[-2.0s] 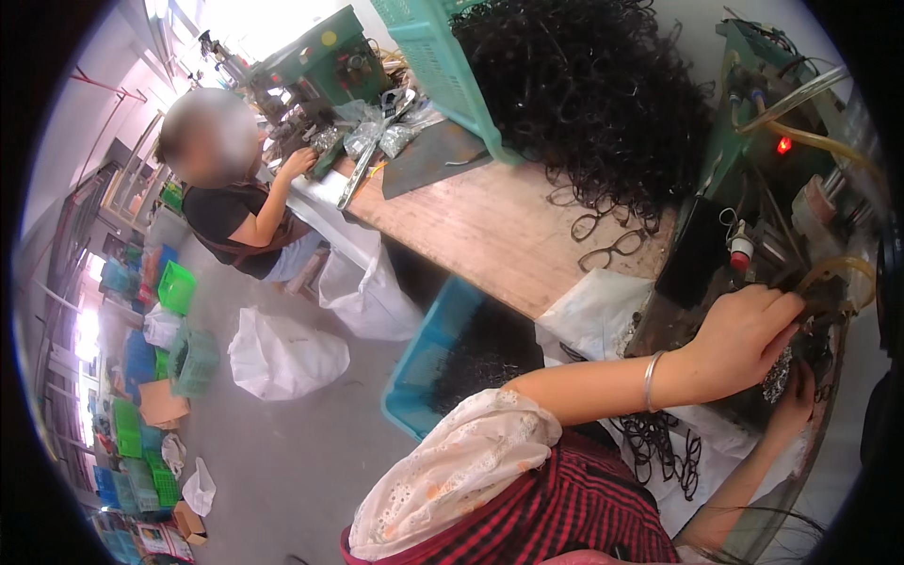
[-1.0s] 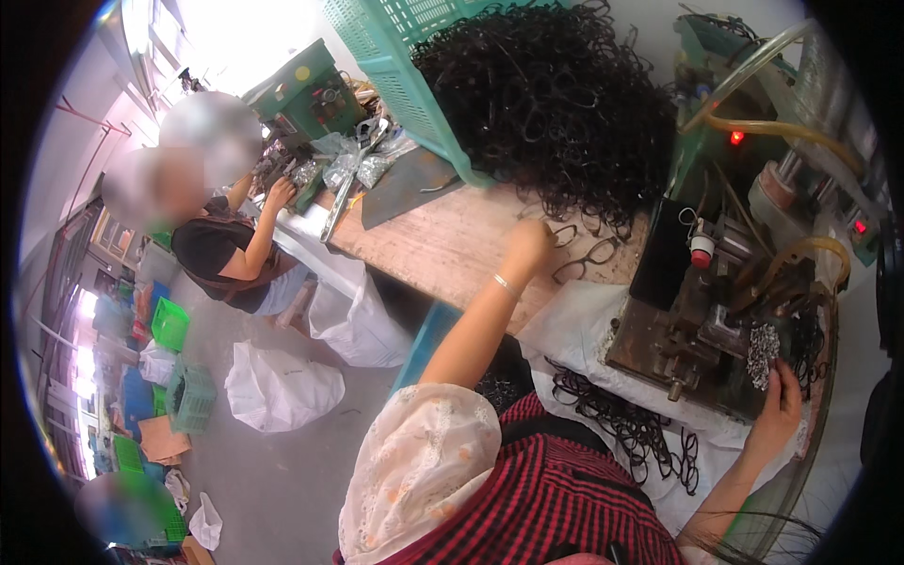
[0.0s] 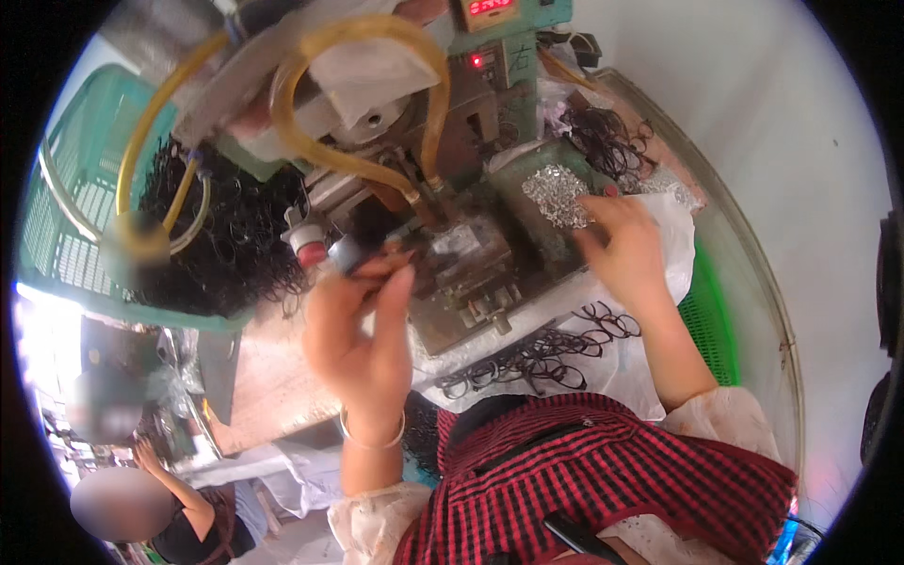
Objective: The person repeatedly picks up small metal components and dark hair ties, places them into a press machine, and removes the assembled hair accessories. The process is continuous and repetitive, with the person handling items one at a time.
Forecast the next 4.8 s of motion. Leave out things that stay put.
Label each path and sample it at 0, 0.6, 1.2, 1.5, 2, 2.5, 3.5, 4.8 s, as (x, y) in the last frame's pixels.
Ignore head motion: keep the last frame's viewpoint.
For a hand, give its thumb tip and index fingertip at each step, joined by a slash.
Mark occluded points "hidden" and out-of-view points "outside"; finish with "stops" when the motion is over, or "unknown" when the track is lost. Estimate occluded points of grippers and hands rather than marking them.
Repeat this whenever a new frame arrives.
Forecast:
dark eyeglass frame: (379, 251) (433, 198) (442, 195) (442, 195) (442, 195) hidden hidden hidden
dark eyeglass frame: (346, 301) (346, 301) (346, 301) (309, 324) (321, 307) (309, 345) (461, 196) (461, 196)
left hand: (396, 276)/(376, 288) (438, 225)/(422, 210) (328, 287)/(336, 302) (299, 295)/(301, 298) (315, 306)/(312, 299) (282, 351)/(235, 335) (437, 283)/(413, 267) (283, 303)/(279, 293)
right hand: (588, 232)/(584, 204) (547, 205)/(549, 198) (555, 186)/(552, 177) (630, 232)/(630, 220) (481, 223)/(480, 185) (498, 260)/(469, 207) (565, 173)/(562, 162) (475, 225)/(476, 182)

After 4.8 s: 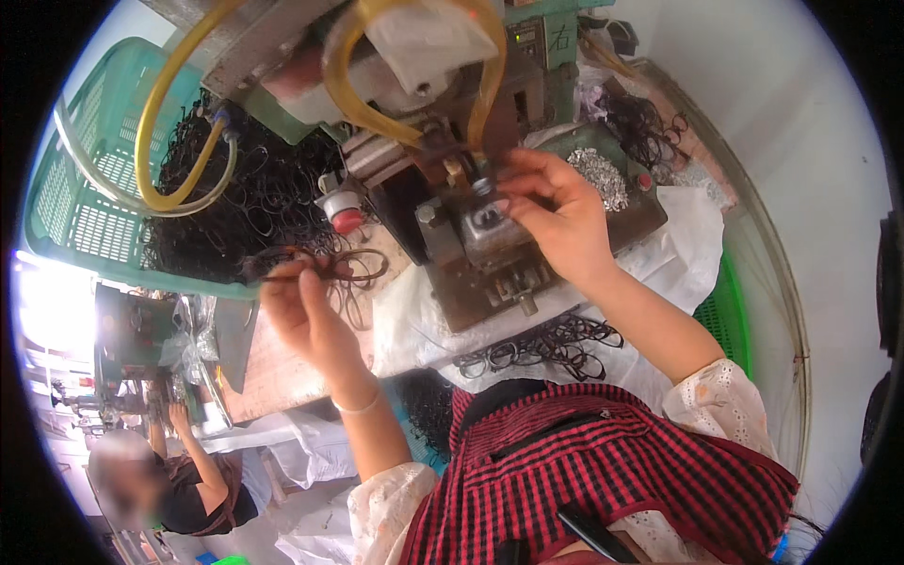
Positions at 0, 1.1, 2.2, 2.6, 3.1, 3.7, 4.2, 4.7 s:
dark eyeglass frame: (318, 266) (466, 163) (468, 172) (468, 172) hidden hidden hidden hidden
dark eyeglass frame: hidden hidden (329, 263) (299, 274) (388, 240) (473, 164) (507, 157) (507, 157)
dark eyeglass frame: hidden hidden hidden hidden hidden hidden (326, 293) (354, 252)
left hand: (302, 273)/(298, 263) (470, 200)/(456, 189) (326, 259)/(329, 257) (293, 279)/(285, 264) (416, 250)/(385, 246) (473, 194)/(454, 182) (307, 298)/(308, 293) (353, 237)/(354, 241)
right hand: (505, 202)/(508, 158) (576, 180)/(573, 173) (526, 195)/(524, 161) (503, 203)/(500, 157) (599, 188)/(596, 168) (585, 171)/(585, 164) (548, 199)/(545, 194) (636, 302)/(635, 299)

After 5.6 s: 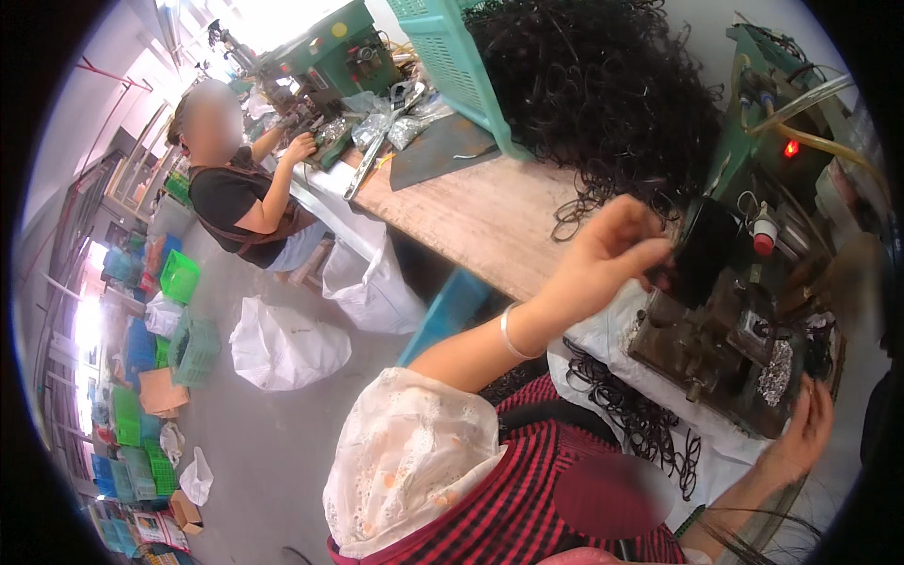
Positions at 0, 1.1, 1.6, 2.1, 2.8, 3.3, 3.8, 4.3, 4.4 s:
dark eyeglass frame: (661, 254) (722, 273) (770, 217) (776, 297) (804, 308) (804, 308) (804, 308) (804, 308) hidden
dark eyeglass frame: hidden hidden hidden hidden hidden hidden (550, 200) (567, 188) (559, 192)
left hand: (661, 249)/(653, 233) (716, 277)/(711, 257) (759, 192)/(748, 180) (764, 311)/(766, 294) (741, 306)/(744, 291) (567, 208)/(548, 199) (569, 224)/(584, 189) (592, 208)/(586, 186) (595, 204)/(589, 189)
right hand: (806, 394)/(817, 380) (763, 334)/(785, 320) (755, 322)/(779, 302) (767, 402)/(779, 399) (781, 371)/(784, 363) (776, 360)/(780, 351) (771, 369)/(779, 360) (762, 321)/(784, 299) (761, 330)/(786, 307)

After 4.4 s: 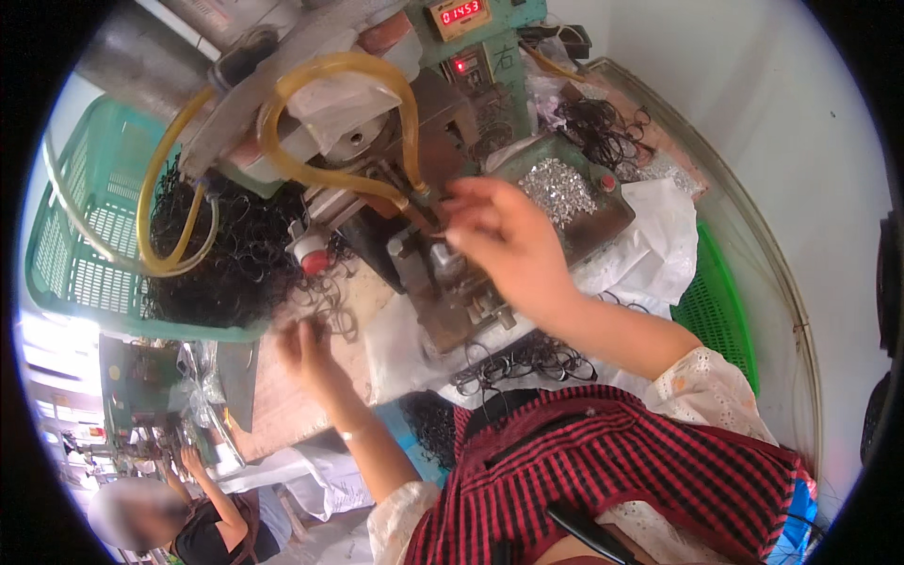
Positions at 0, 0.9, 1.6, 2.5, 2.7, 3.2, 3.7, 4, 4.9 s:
dark eyeglass frame: (299, 322) (430, 195) (478, 178) hidden hidden hidden hidden hidden hidden
dark eyeglass frame: hidden (322, 325) (340, 309) (282, 277) (277, 263) (308, 260) (323, 299) (299, 315) (355, 286)
left hand: (300, 326)/(289, 319) (437, 240)/(418, 234) (336, 318)/(343, 310) (274, 299)/(264, 282) (269, 275)/(254, 264) (312, 271)/(297, 279) (318, 315)/(303, 308) (289, 332)/(275, 315) (355, 288)/(338, 282)
right hand: (458, 243)/(455, 194) (534, 187)/(534, 179) (578, 194)/(575, 183) (449, 237)/(441, 193) (450, 235)/(442, 198) (556, 179)/(557, 170) (486, 203)/(480, 194) (461, 224)/(457, 211) (509, 203)/(494, 170)

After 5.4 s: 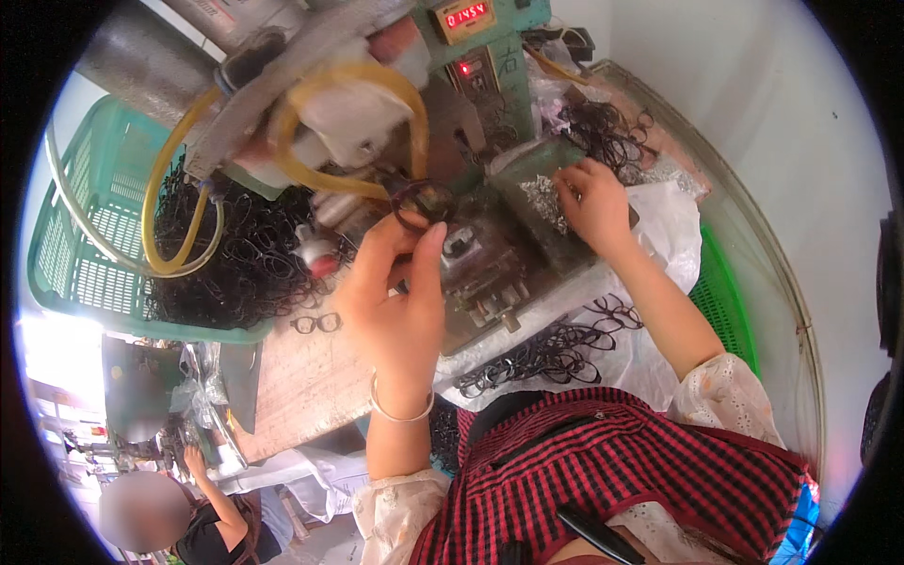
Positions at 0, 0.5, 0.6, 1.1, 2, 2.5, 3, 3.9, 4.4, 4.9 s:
dark eyeglass frame: (427, 209) (458, 195) (458, 195) (458, 195) hidden hidden hidden hidden hidden hidden
dark eyeglass frame: (316, 323) (316, 323) (316, 323) (323, 329) (294, 332) (423, 211) (433, 208) (433, 208) (433, 208) hidden
dark eyeglass frame: hidden hidden hidden hidden hidden hidden hidden (316, 317) (272, 280) (418, 238)
left hand: (433, 235)/(419, 221) (294, 343)/(286, 339) (280, 335)/(276, 333) (311, 320)/(315, 316) (278, 337)/(274, 328) (433, 229)/(423, 222) (386, 326)/(369, 317) (318, 309)/(318, 309) (259, 293)/(253, 289) (421, 249)/(408, 242)
right hand: (559, 185)/(560, 179) (593, 178)/(586, 174) (587, 172)/(580, 168) (620, 217)/(615, 206) (481, 261)/(465, 208) (559, 194)/(561, 186) (580, 183)/(577, 176) (512, 216)/(504, 197) (460, 236)/(456, 189) (569, 194)/(570, 186)

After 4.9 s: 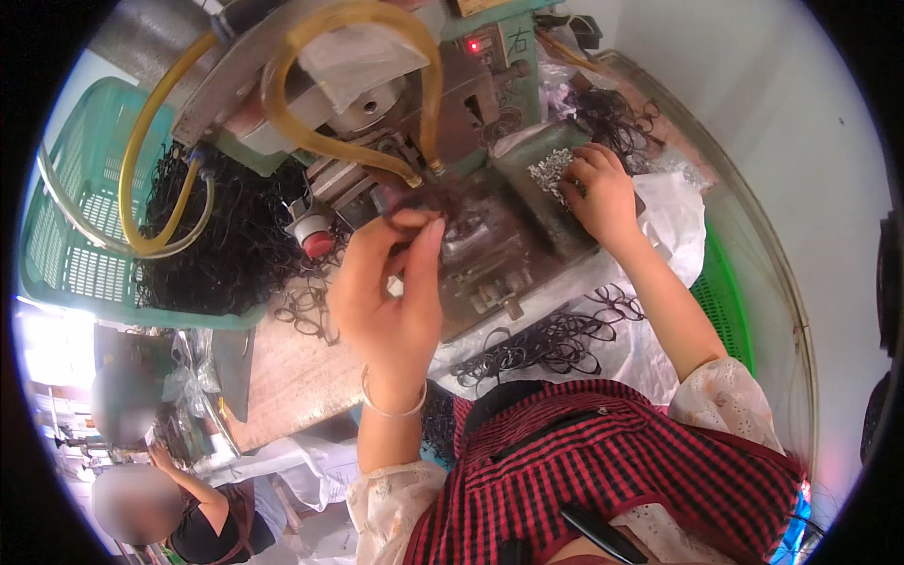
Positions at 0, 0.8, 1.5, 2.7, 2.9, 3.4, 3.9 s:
dark eyeglass frame: (424, 219) (443, 178) (443, 178) hidden hidden hidden hidden
dark eyeglass frame: hidden hidden (304, 296) (421, 186) (458, 170) (447, 184) (447, 184)
dark eyeglass frame: hidden hidden hidden hidden (313, 326) (325, 315) (316, 292)
left hand: (425, 231)/(412, 223) (276, 304)/(273, 299) (296, 294)/(299, 292) (437, 216)/(423, 204) (454, 212)/(439, 195) (315, 325)/(324, 319) (315, 297)/(312, 292)
right hand: (573, 181)/(574, 173) (574, 179)/(572, 166) (511, 199)/(503, 172) (570, 166)/(574, 161) (575, 161)/(576, 155) (573, 173)/(567, 164) (571, 219)/(564, 187)

